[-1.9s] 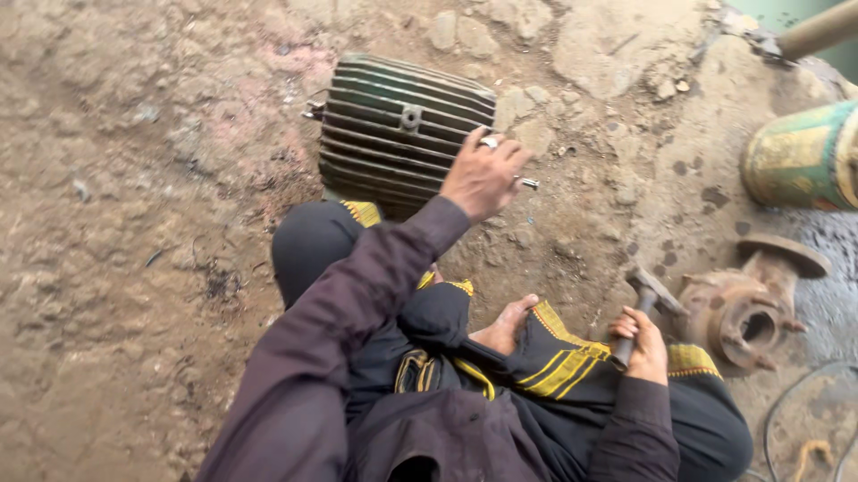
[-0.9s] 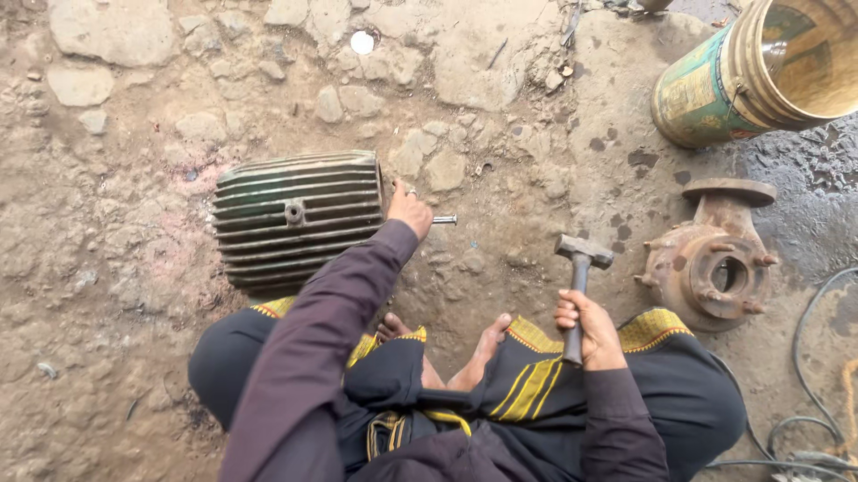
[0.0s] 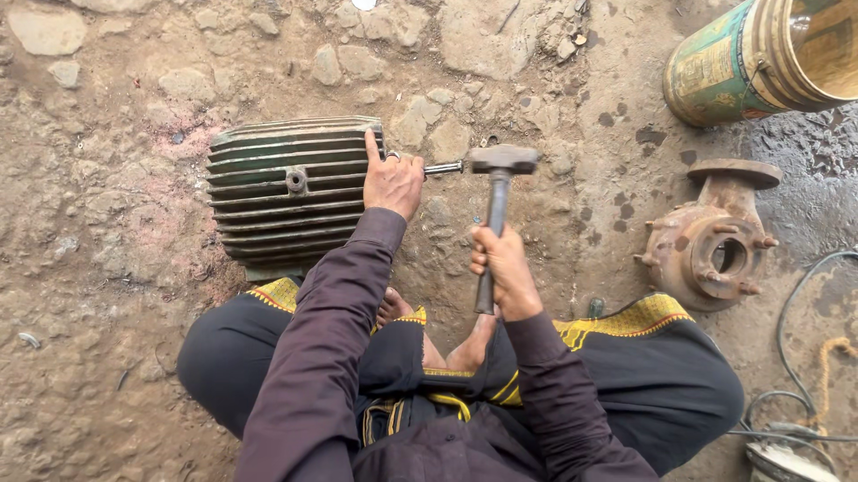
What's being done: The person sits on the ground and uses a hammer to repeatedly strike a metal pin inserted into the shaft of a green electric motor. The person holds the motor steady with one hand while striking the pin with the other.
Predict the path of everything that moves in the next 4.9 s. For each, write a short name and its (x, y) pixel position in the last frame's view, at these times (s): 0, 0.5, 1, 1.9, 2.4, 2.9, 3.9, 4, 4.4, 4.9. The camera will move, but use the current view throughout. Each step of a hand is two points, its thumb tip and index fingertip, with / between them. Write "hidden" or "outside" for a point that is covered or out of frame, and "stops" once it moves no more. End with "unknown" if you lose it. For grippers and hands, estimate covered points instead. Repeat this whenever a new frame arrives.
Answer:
steel hammer: (497, 204) (780, 256) (563, 226) (687, 212) (499, 234) (651, 224) (541, 234) (619, 240) (520, 208) (724, 203)
right hand: (476, 233)/(485, 231) (723, 245)/(723, 249) (536, 251)/(548, 257) (637, 238)/(644, 241) (480, 260)/(490, 265) (581, 228)/(587, 229) (523, 267)/(532, 269) (590, 267)/(600, 273) (506, 237)/(517, 241) (664, 222)/(667, 226)

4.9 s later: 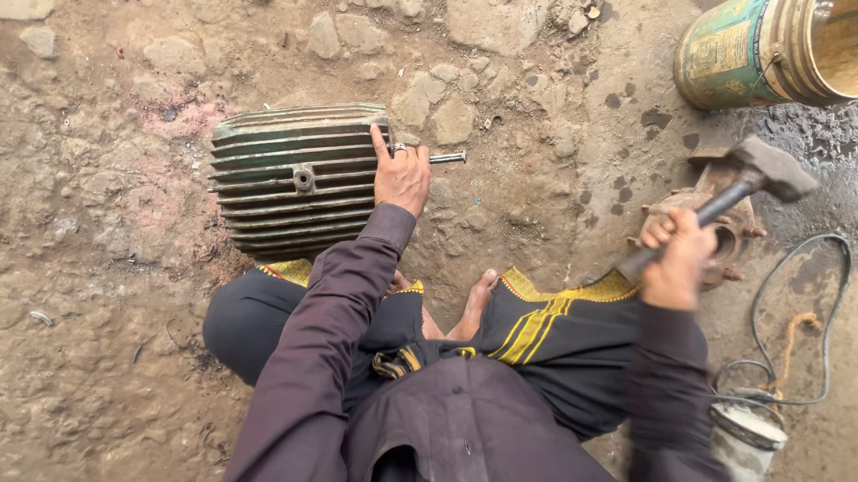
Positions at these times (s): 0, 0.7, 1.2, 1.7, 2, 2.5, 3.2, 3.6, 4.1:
steel hammer: (724, 201) (725, 202) (630, 209) (518, 212) (726, 234) (576, 208) (587, 222) (592, 201) (757, 235)
right hand: (664, 215)/(666, 219) (657, 211)/(658, 212) (594, 236)/(601, 236) (500, 238)/(505, 242) (668, 239)/(674, 242) (554, 245)/(560, 247) (558, 247)/(565, 249) (540, 222)/(549, 224) (688, 226)/(692, 232)

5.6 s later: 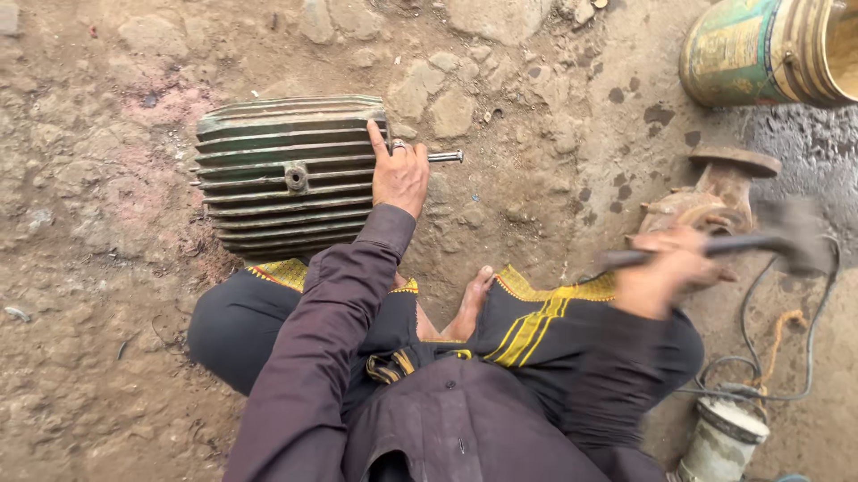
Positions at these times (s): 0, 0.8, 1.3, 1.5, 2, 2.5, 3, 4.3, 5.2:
steel hammer: (732, 245) (603, 210) (782, 253) (590, 206) (782, 264) (631, 222) (482, 205) (691, 232) (491, 206)
right hand: (652, 224)/(658, 230) (551, 224)/(558, 231) (720, 237)/(722, 242) (542, 222)/(548, 224) (728, 245)/(725, 249) (606, 257)/(598, 258) (485, 236)/(493, 236) (613, 223)/(630, 224) (476, 241)/(484, 240)

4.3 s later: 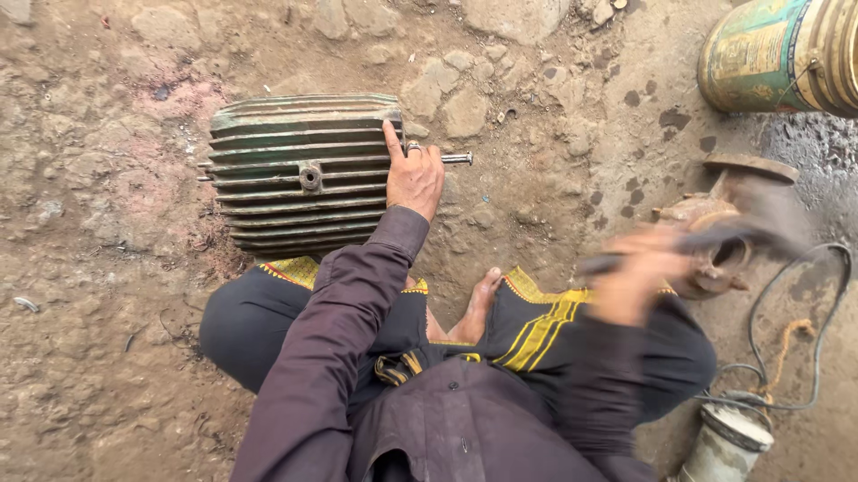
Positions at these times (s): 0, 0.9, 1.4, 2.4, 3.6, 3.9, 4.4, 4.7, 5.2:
steel hammer: (708, 241) (503, 208) (728, 240) (526, 202) (652, 233) (566, 209) (514, 200) (632, 220) (765, 272)
metal pin: (454, 158) (452, 159) (453, 156) (450, 156) (450, 157) (447, 156) (448, 157) (448, 156) (436, 155)
left hand: (427, 160)/(424, 162) (429, 159)/(423, 159) (429, 161)/(425, 150) (428, 160)/(421, 159) (430, 161)/(421, 160) (428, 160)/(419, 161) (429, 158)/(420, 160) (429, 158)/(419, 157) (326, 145)/(285, 114)
right hand: (627, 230)/(645, 230) (486, 242)/(494, 242) (645, 225)/(651, 231) (506, 238)/(516, 241) (586, 228)/(589, 228) (544, 242)/(546, 244) (504, 227)/(511, 227) (595, 245)/(608, 255) (726, 256)/(731, 275)

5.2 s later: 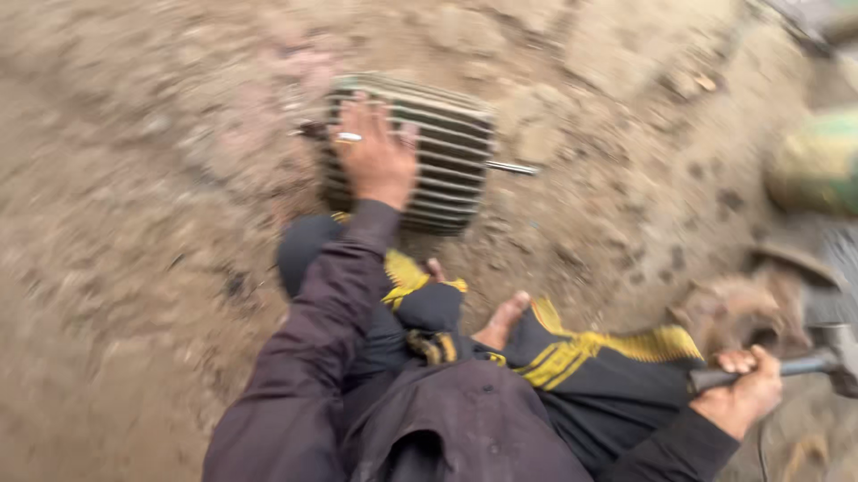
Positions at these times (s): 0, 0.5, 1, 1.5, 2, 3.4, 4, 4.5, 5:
steel hammer: (798, 366) (612, 269) (569, 309) (569, 309) outside (602, 305) outside (548, 251) (727, 316)
left hand: (420, 131)/(394, 95) (451, 141)/(431, 105) (453, 140)/(436, 107) (443, 152)/(433, 119) (429, 115)/(412, 91) (429, 110)/(412, 90) (418, 120)/(408, 100) stops
right hand: (761, 340)/(762, 360) (590, 268)/(604, 274) (543, 310)/(553, 312) (549, 305)/(551, 314) (814, 399)/(811, 394) (576, 295)/(582, 306) (855, 362)/(838, 373) (532, 274)/(540, 284) (676, 290)/(675, 299)

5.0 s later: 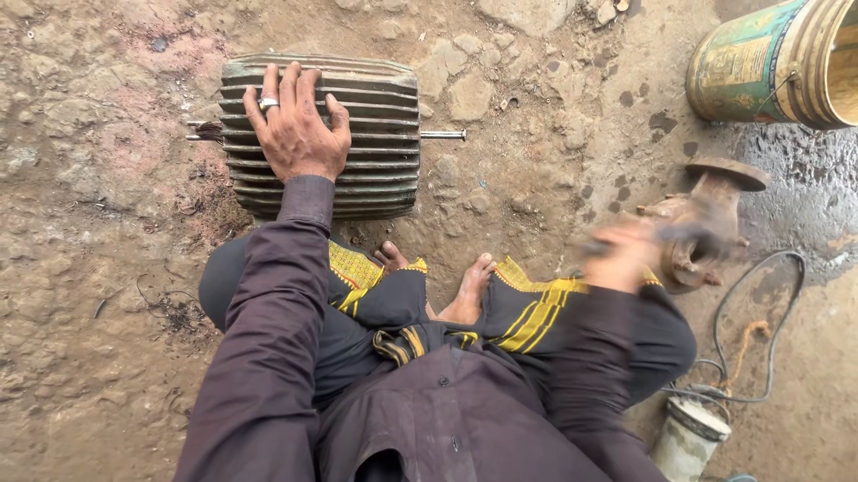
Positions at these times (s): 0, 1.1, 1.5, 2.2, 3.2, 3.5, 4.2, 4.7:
steel hammer: (670, 234) (471, 195) (685, 252) (669, 244) (698, 247) (476, 181) (473, 182) (633, 235)
right hand: (622, 220)/(622, 228) (460, 226)/(468, 227) (640, 242)/(642, 241) (628, 250)/(631, 253) (633, 230)/(634, 229) (457, 203)/(460, 210) (459, 213)/(468, 216) (602, 233)/(618, 247)

